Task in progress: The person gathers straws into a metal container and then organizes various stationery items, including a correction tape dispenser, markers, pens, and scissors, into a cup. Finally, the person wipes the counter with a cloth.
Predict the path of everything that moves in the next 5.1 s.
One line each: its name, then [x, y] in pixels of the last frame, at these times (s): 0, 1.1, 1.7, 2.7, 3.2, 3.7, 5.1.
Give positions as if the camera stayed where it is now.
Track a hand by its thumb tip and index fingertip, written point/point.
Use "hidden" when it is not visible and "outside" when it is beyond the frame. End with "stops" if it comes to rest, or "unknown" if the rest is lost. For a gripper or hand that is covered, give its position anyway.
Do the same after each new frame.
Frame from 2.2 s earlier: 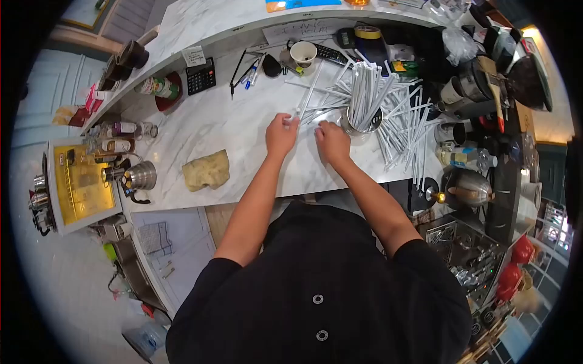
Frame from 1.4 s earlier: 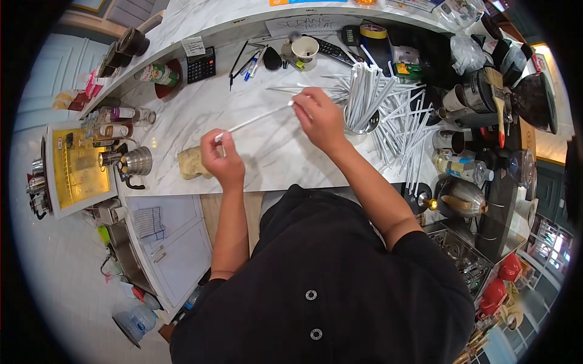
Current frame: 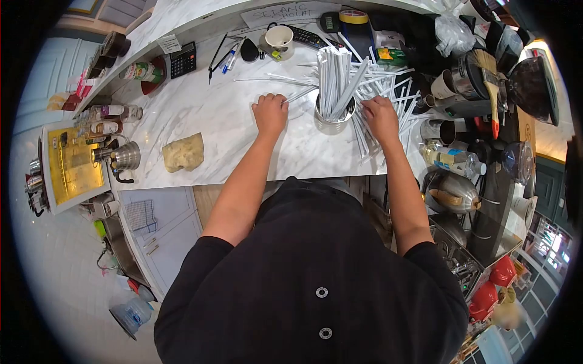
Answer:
white wrapped straw: hidden [392, 92] [356, 84] hidden hidden hidden hidden
white wrapped straw: hidden hidden hidden [292, 101] [291, 99] [283, 106] [324, 79]
white wrapped straw: hidden hidden hidden hidden [383, 109] [389, 103] [364, 99]
left hand: [286, 106]/[282, 100] [297, 98]/[292, 91] [330, 96]/[316, 76] [278, 116]/[273, 107] [267, 118]/[266, 116] [259, 120]/[257, 118] [326, 76]/[314, 74]
right hand: [366, 111]/[363, 105] [415, 84]/[423, 74] [356, 85]/[369, 66] [359, 139]/[364, 128] [393, 114]/[391, 108] [399, 109]/[396, 102] [371, 85]/[374, 89]

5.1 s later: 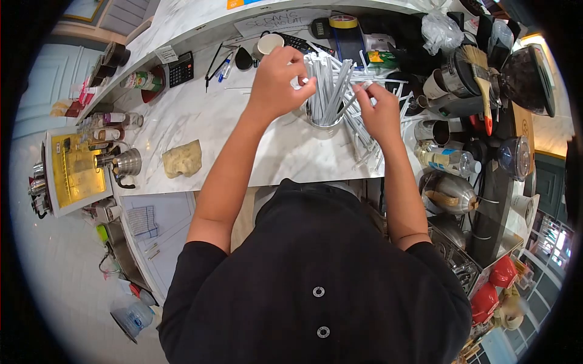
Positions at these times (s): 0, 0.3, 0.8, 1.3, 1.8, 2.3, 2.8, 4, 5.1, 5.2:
black and green correction tape dispenser: [243, 59] [243, 59] [243, 59] [243, 59] [242, 63] [251, 87] [254, 115] [186, 146] [203, 142] [198, 145]
small clear correction tape cap: hidden hidden hidden hidden hidden hidden hidden [154, 134] [169, 138] [171, 140]
white wrapped straw: [350, 102] [340, 87] hidden hidden hidden hidden hidden hidden hidden hidden
left hand: [310, 82]/[298, 80] [310, 91]/[299, 80] [246, 140]/[239, 134] [230, 164]/[225, 159] [206, 97]/[205, 91] [225, 63]/[227, 58] [224, 65]/[219, 59] [148, 139]/[155, 131] [161, 140]/[165, 142] [165, 140]/[169, 143]
right hand: [356, 88]/[360, 92] [342, 91]/[347, 89] [299, 135]/[300, 128] [230, 79]/[233, 68] [230, 77]/[236, 69] [237, 98]/[246, 91] [242, 129]/[250, 119] [177, 149]/[174, 142] [202, 166]/[189, 143] [196, 169]/[182, 145]

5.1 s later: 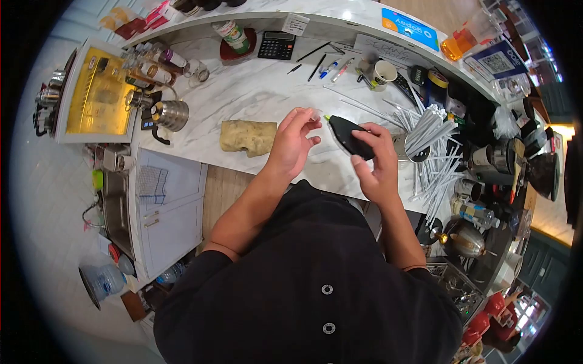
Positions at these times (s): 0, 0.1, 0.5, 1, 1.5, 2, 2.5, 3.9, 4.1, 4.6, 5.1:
black and green correction tape dispenser: [350, 136] [345, 137] [345, 135] [364, 124] [367, 129] [369, 124] [372, 116] [394, 67] [383, 65] stops
black marker cap: [360, 78] [360, 78] [360, 78] [360, 78] [360, 78] [360, 78] [360, 78] [360, 78] [360, 78] [360, 78] [348, 77]
small clear correction tape cap: [317, 115] [318, 118] [321, 118] [340, 107] [346, 113] [352, 106] [356, 96] hidden hidden hidden hidden
left hand: [305, 111]/[307, 115] [310, 113]/[312, 119] [316, 114]/[318, 121] [333, 110]/[336, 109] [346, 119]/[345, 117] [352, 110]/[351, 110] [359, 99]/[359, 101] [336, 91]/[332, 86] [339, 80]/[334, 72] [336, 78]/[331, 70] [335, 79]/[331, 75]
right hand: [353, 161]/[356, 134] [346, 160]/[351, 132] [340, 159]/[350, 133] [388, 129]/[370, 125] [390, 121]/[367, 131] [393, 117]/[369, 121] [391, 112]/[372, 112] [391, 70]/[399, 66] [377, 82]/[383, 79] [356, 85]/[361, 82] [347, 80]/[350, 78]

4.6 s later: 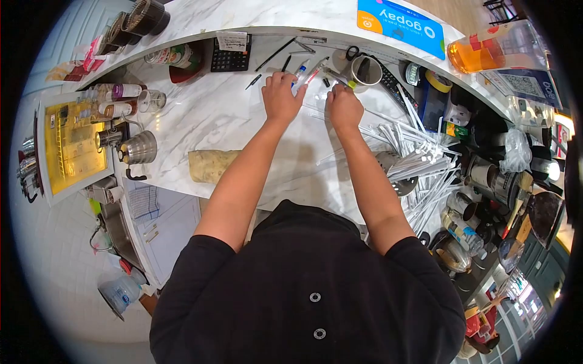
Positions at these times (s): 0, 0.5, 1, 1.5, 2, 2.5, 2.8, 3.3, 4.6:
white marker with red lettering: [314, 73] [311, 80] [270, 135] [251, 170] [243, 174] [247, 180] [267, 182] [304, 183] [364, 152]
black marker cap: [326, 82] [319, 85] [328, 131] [294, 189] [283, 197] [290, 198] [309, 204] [345, 200] [386, 165]
left hand: [303, 90]/[296, 81] [303, 89]/[298, 84] [250, 141]/[254, 136] [224, 176]/[232, 168] [214, 176]/[225, 170] [217, 178]/[230, 174] [240, 180]/[251, 177] [278, 181]/[288, 179] [343, 123]/[342, 117]
right hand: [330, 95]/[336, 89] [318, 91]/[322, 86] [330, 139]/[332, 129] [295, 200]/[293, 188] [282, 208]/[281, 197] [291, 209]/[288, 198] [309, 214]/[308, 203] [335, 205]/[339, 195] [371, 165]/[375, 154]

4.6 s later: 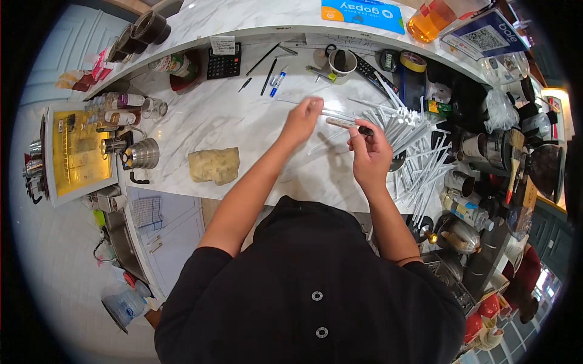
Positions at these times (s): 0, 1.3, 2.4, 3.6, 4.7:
black and green correction tape dispenser: [341, 60] [256, 160] stops
white paper cup: [343, 63] [257, 161] [254, 162] stops
white marker with red lettering: [344, 125] [296, 150] [286, 148] [256, 160] [256, 155]
black marker cap: [365, 131] [299, 148] [293, 146] [262, 151] [260, 150]
blue and white correction pen: [277, 84] [277, 84] [277, 84] [277, 84] [293, 84]
left hand: [324, 106]/[325, 103] [265, 169]/[252, 149] [256, 173]/[245, 151] [243, 165]/[238, 153] [275, 84]/[275, 76]
right hand: [350, 131]/[353, 123] [292, 153]/[292, 147] [292, 141]/[286, 143] [263, 145]/[259, 151] [295, 94]/[294, 89]

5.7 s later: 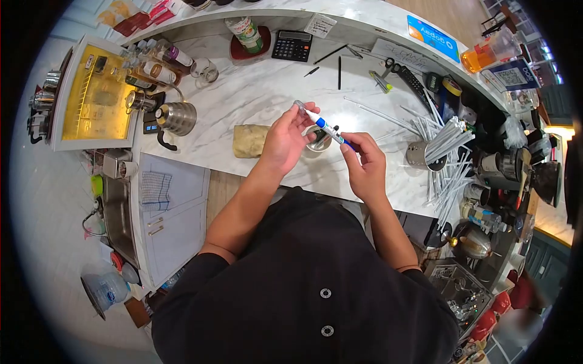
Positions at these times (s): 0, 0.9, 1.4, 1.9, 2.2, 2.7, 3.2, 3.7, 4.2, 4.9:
blue and white correction pen: [327, 129] [324, 147] [314, 154] [317, 169] [318, 173] [316, 160] [310, 153] [328, 146] [338, 138] [325, 146]
clear pen cap: [300, 106] [299, 120] [295, 131] [297, 151] [309, 163] [307, 151] [303, 145] [319, 134] [350, 134] [330, 147]
left hand: [292, 105]/[310, 106] [292, 127]/[311, 123] [284, 138]/[305, 134] [284, 143]/[311, 154] [293, 153]/[318, 167] [292, 138]/[313, 156] [285, 130]/[305, 148] [290, 128]/[309, 127] [273, 130]/[282, 127] [304, 94]/[302, 88]
right hand: [343, 146]/[342, 136] [342, 169]/[340, 158] [322, 174]/[324, 161] [320, 183]/[321, 172] [320, 187]/[318, 180] [321, 169]/[310, 176] [314, 159]/[301, 168] [331, 156]/[318, 160] [326, 141]/[329, 138] [350, 94]/[355, 96]

